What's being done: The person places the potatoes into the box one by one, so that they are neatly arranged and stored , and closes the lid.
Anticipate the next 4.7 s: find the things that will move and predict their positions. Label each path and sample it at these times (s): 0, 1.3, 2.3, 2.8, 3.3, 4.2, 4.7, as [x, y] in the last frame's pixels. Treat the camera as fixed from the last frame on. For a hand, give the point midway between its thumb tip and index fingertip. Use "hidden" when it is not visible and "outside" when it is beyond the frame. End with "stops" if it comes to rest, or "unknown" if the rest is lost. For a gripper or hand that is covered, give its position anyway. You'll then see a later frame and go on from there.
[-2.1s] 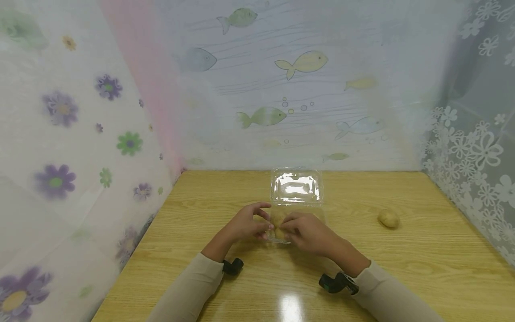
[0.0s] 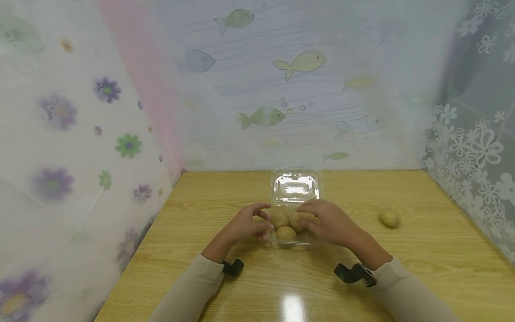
right hand: [296, 217] [331, 197] [349, 194] [358, 197] [368, 199] [378, 205] [379, 211]

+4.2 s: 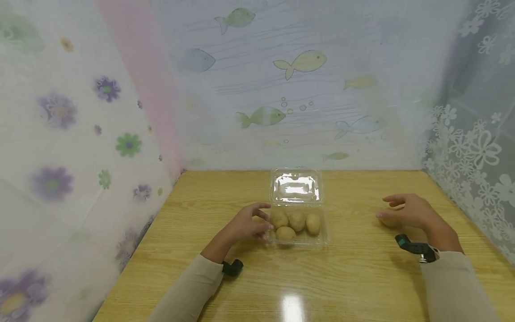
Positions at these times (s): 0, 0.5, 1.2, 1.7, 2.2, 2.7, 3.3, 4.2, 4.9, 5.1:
yellow potato: [389, 217] [388, 218] [388, 218] [387, 216] [386, 216] [385, 214] [383, 210] [375, 207] [372, 207] [371, 206]
right hand: [377, 205] [378, 211] [378, 214] [379, 214] [378, 213] [377, 211] [374, 208] [365, 205] [362, 205] [361, 205]

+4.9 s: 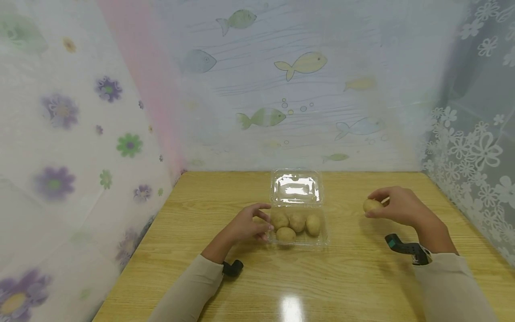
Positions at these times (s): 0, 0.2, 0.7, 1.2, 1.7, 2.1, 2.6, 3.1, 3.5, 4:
yellow potato: [373, 207] [372, 207] [370, 207] [368, 207] [367, 207] [365, 208] [362, 208] [359, 208] stops
right hand: [363, 206] [362, 206] [360, 206] [358, 206] [357, 206] [355, 207] [352, 208] [349, 208] stops

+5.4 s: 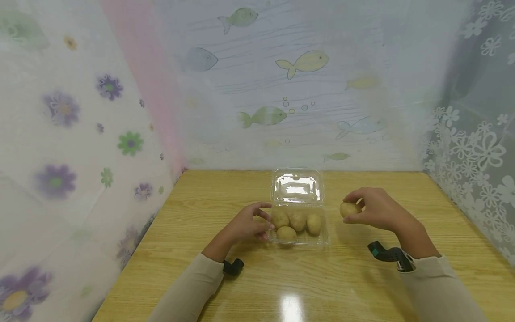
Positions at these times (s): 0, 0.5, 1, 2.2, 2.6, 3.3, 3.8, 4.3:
yellow potato: [349, 210] [345, 213] [340, 215] [332, 219] [326, 221] [319, 223] [316, 226] [312, 231]
right hand: [341, 212] [336, 215] [331, 217] [324, 221] [320, 223] [314, 226] [310, 228] [307, 232]

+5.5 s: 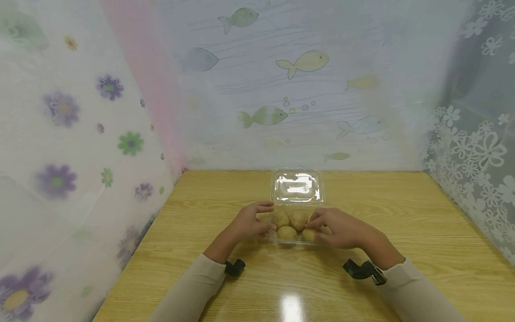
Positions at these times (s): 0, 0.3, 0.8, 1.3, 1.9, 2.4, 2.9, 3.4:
left hand: [274, 216] [274, 216] [274, 216] [274, 216] [274, 216] [274, 217] [266, 197] unknown
right hand: [308, 231] [308, 232] [307, 235] [306, 236] [306, 237] [306, 236] [315, 197] unknown

